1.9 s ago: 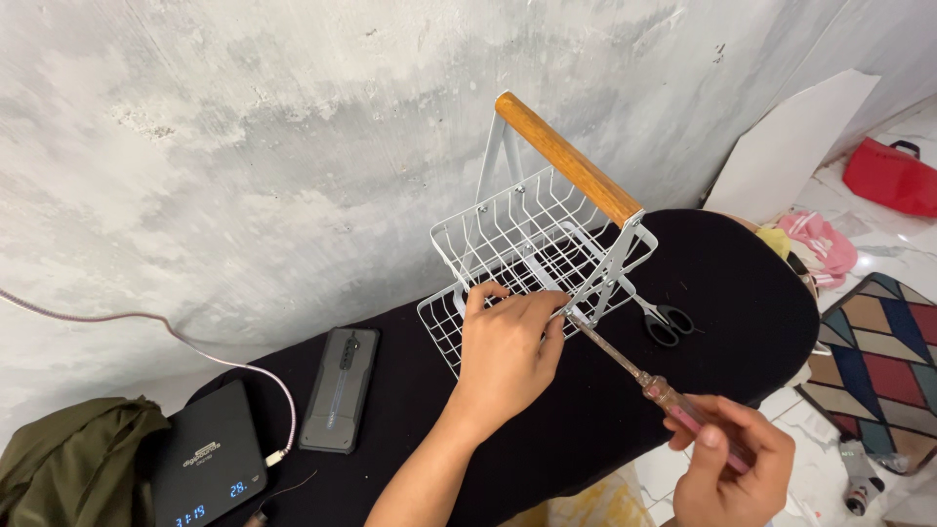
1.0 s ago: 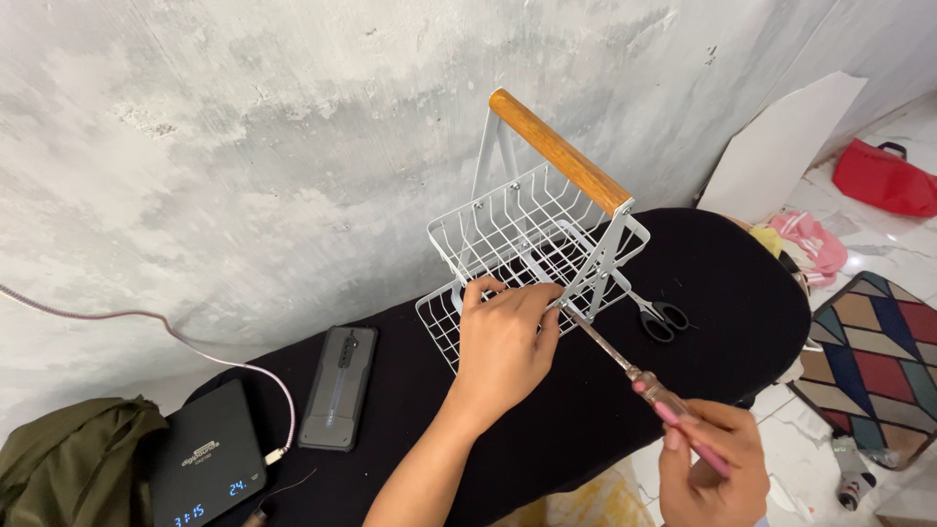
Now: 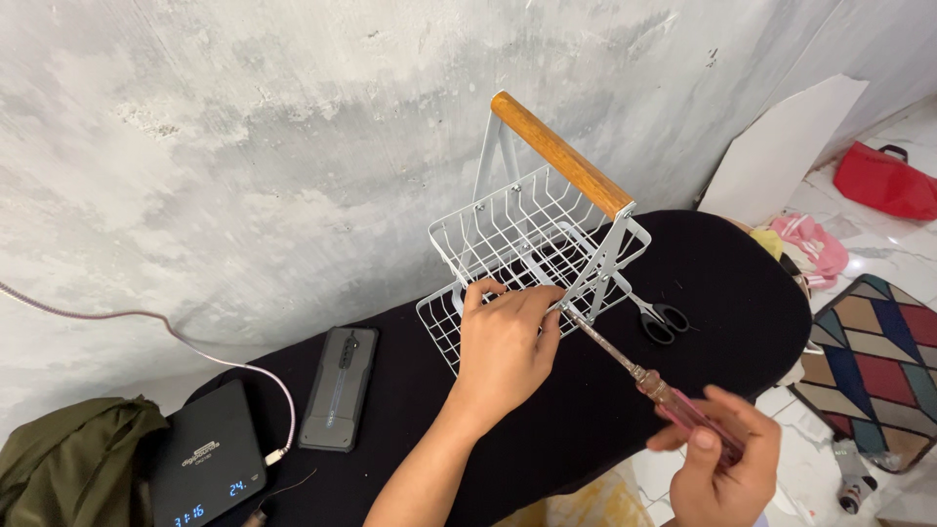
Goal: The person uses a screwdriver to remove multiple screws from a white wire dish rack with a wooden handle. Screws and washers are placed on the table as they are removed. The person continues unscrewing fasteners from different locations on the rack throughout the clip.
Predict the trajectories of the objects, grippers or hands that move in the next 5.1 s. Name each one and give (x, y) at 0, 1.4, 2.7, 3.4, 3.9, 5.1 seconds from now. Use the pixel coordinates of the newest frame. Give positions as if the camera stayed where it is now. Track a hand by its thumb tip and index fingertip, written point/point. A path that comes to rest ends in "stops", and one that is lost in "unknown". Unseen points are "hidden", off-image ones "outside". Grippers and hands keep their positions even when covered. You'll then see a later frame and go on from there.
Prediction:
right hand: (704, 419)/(716, 396) (703, 423)/(706, 406) (686, 430)/(702, 403) (681, 419)/(696, 397) (669, 429)/(698, 401) (662, 428)/(680, 411)

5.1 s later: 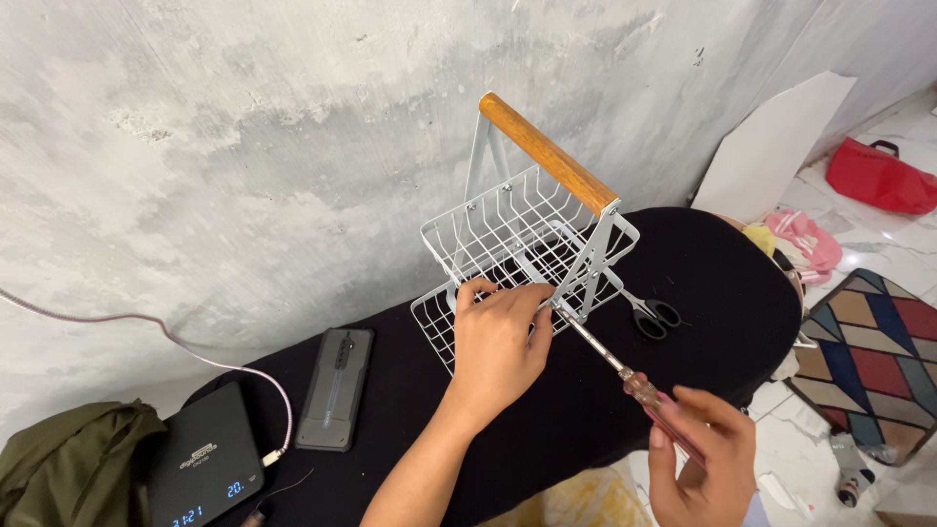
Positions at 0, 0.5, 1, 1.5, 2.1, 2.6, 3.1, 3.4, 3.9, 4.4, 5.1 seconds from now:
pink-handled screwdriver: (638, 386) (640, 387) (638, 387) (641, 387) (641, 386) (644, 388) (649, 387) (660, 384) (675, 339) (667, 342) (658, 347)
small silver screw: (555, 303) (556, 304) (556, 304) (558, 305) (558, 308) (562, 309) (566, 308) (566, 305) (563, 298) (562, 297) (497, 351)
left hand: (545, 308)/(552, 294) (546, 308)/(551, 296) (546, 308)/(551, 295) (546, 308)/(551, 296) (551, 316)/(551, 296) (561, 315)/(553, 295) (564, 308)/(553, 296) (562, 306)/(553, 295) (563, 302)/(553, 294) (563, 300)/(556, 293) (540, 303)/(534, 289)
right hand: (656, 425)/(673, 408) (650, 426)/(657, 425) (664, 423)/(677, 410) (681, 420)/(691, 407) (672, 420)/(695, 397) (664, 422)/(683, 407) (675, 420)/(692, 408) (691, 409)/(705, 401) (691, 370)/(675, 339) (686, 372)/(672, 342) (680, 376)/(665, 350)

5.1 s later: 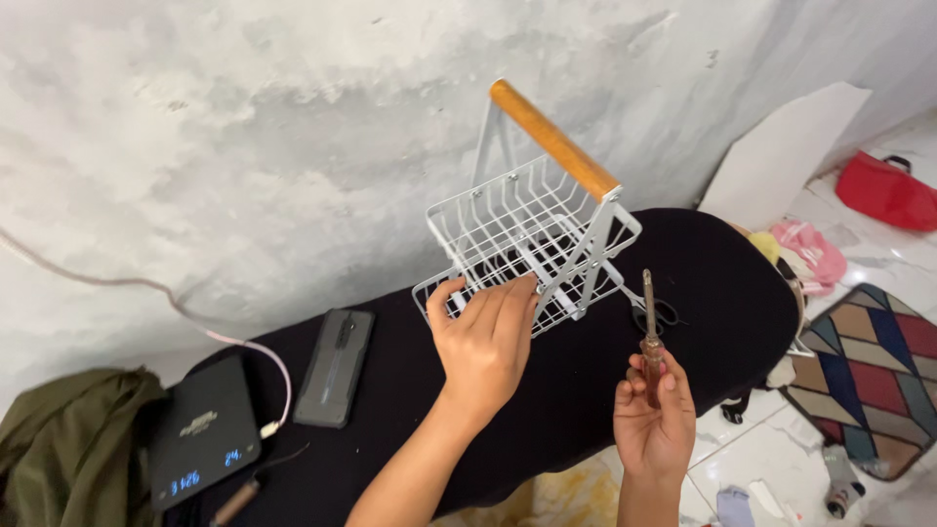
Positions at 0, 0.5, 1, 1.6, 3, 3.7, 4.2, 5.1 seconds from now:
pink-handled screwdriver: (651, 346) (624, 352) (621, 352) (648, 349) (655, 351) (671, 352) stops
small silver screw: (490, 338) (450, 368) hidden hidden hidden hidden hidden hidden
left hand: (534, 292)/(528, 277) (447, 374)/(443, 366) (436, 401)/(430, 399) (477, 378)/(464, 346) (595, 277)/(589, 269) (594, 277)/(592, 272) (592, 278)/(591, 273) (598, 279)/(599, 274)
right hand: (671, 376)/(658, 350) (642, 378)/(625, 351) (642, 376)/(624, 349) (670, 373)/(650, 361) (674, 384)/(684, 365) (709, 376)/(710, 369) (687, 386)/(707, 376) (684, 387)/(710, 374)

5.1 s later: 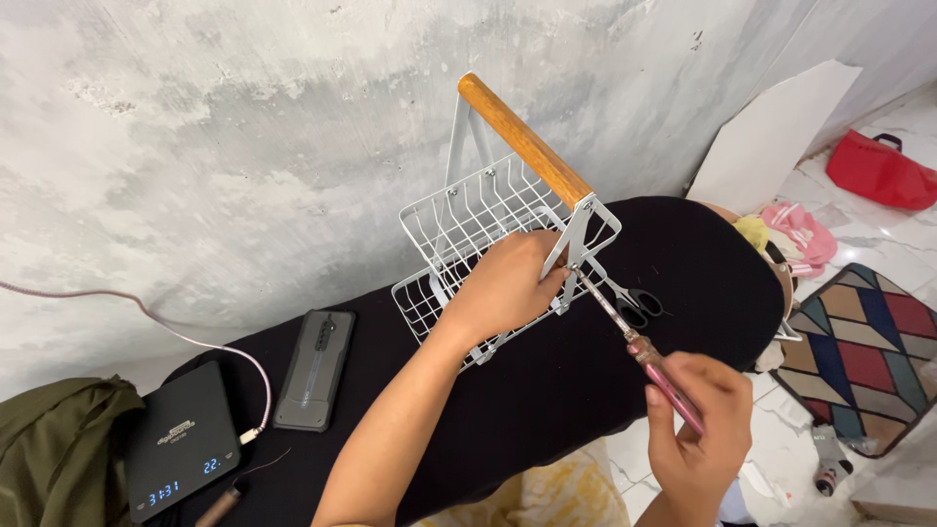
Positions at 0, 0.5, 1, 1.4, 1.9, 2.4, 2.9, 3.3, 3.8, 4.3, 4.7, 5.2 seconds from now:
right hand: (655, 380)/(679, 366) (650, 384)/(670, 378) (660, 387)/(676, 380) (675, 374)/(692, 362) (674, 377)/(695, 365) (670, 379)/(701, 363) (658, 380)/(677, 373) (677, 375)/(689, 368) (683, 376)/(698, 362) (674, 380)/(699, 364) (653, 386)/(672, 377) (656, 387)/(676, 387)

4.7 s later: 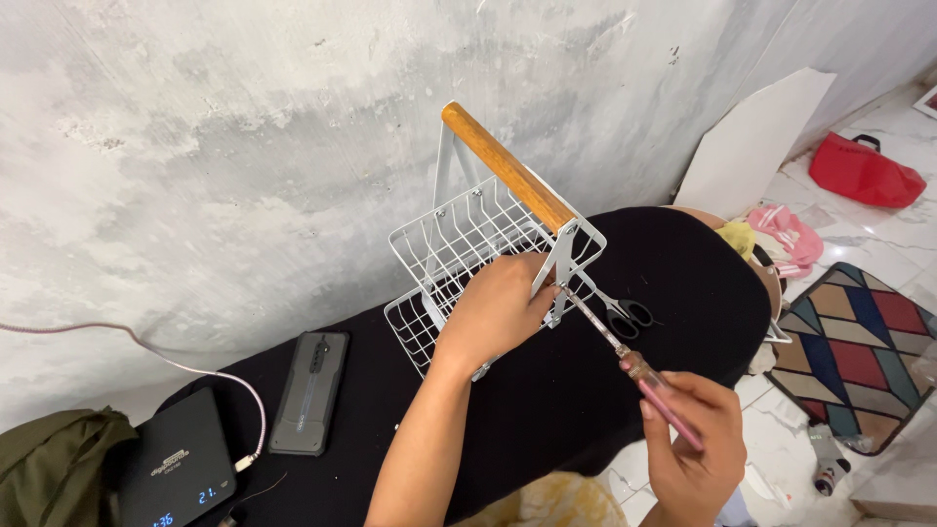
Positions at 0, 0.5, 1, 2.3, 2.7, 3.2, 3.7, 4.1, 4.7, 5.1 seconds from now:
right hand: (647, 399)/(665, 390) (650, 400)/(669, 400) (657, 396)/(680, 389) (650, 400)/(665, 396) (670, 389)/(681, 377) (670, 391)/(683, 379) (659, 395)/(688, 372) (637, 397)/(661, 396) (644, 396)/(658, 391) (660, 391)/(674, 382)

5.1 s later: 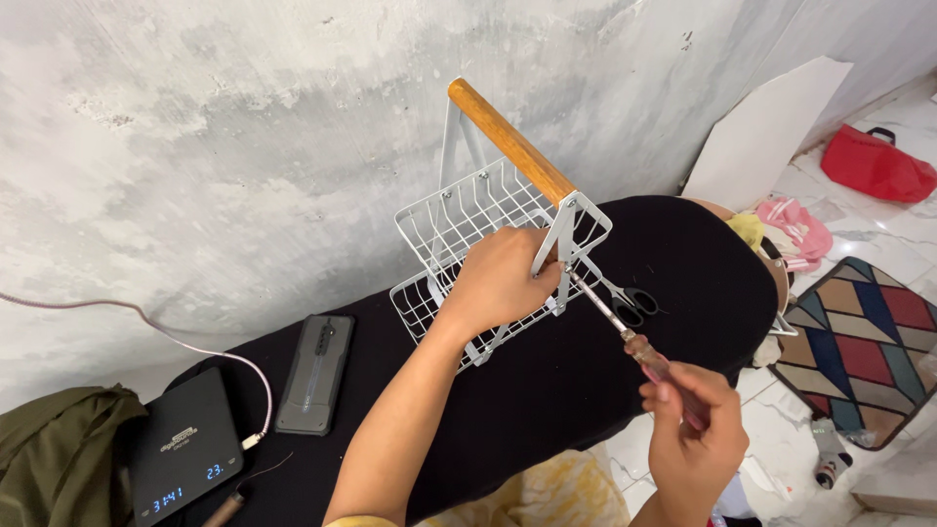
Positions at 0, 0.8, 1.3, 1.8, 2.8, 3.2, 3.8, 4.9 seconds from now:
pink-handled screwdriver: (638, 347) (640, 349) (659, 345) (644, 314) (621, 312) (624, 326) (614, 333) (605, 348)
small silver screw: (568, 268) (569, 270) (567, 267) (567, 267) (578, 291) (581, 301) (574, 310) (563, 322)
left hand: (554, 270)/(551, 272) (554, 270)/(551, 272) (555, 271)/(553, 274) (554, 268)/(551, 269) (558, 268)/(550, 268) (554, 271)/(548, 267) (550, 265)/(556, 262) (534, 252)/(523, 236)
right hand: (663, 378)/(677, 369) (650, 383)/(656, 380) (685, 377)/(699, 364) (587, 314)/(597, 297) (576, 290)/(583, 288) (578, 305)/(586, 301) (573, 313)/(580, 310) (563, 327)/(571, 325)

